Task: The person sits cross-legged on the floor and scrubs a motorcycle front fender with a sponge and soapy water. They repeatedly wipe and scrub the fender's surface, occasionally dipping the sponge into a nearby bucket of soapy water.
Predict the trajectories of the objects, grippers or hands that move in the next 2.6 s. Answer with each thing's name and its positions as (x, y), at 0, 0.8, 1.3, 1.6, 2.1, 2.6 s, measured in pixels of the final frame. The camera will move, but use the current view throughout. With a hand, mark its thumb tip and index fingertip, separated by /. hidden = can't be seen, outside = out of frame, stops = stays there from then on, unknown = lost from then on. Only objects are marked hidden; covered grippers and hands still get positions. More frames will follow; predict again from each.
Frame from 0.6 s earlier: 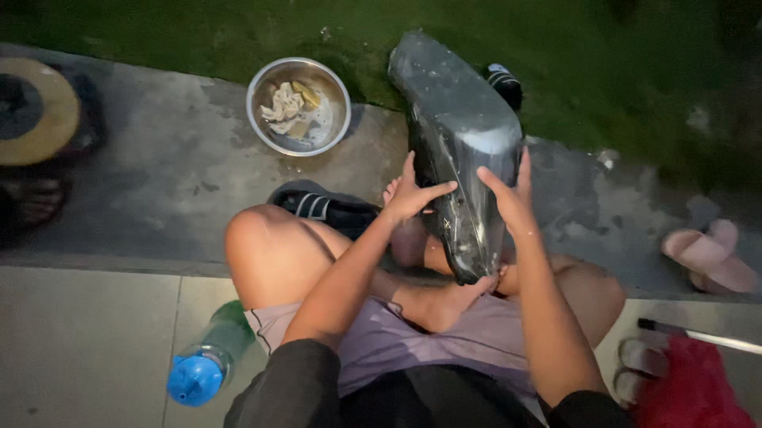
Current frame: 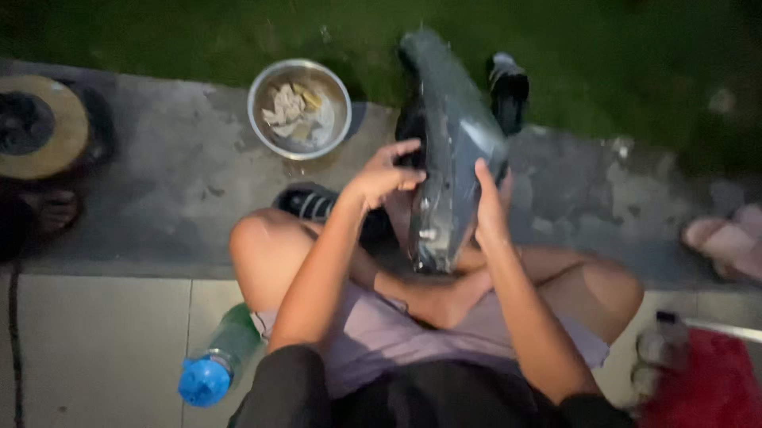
gray plastic motorcycle fender: (452, 145) (443, 149) (436, 146) (440, 148) stops
dark scrubbing sponge: hidden hidden (480, 203) (508, 198) (460, 196) hidden
left hand: (425, 179)/(417, 148) (431, 163)/(415, 157) (425, 155)/(415, 149) (431, 175)/(408, 144) (437, 170)/(419, 151) (432, 161)/(418, 147)
right hand: (477, 153)/(506, 159) (479, 165)/(498, 169) (481, 197)/(486, 190) (529, 196)/(528, 188) (453, 180)/(473, 189) (423, 239)/(453, 259)

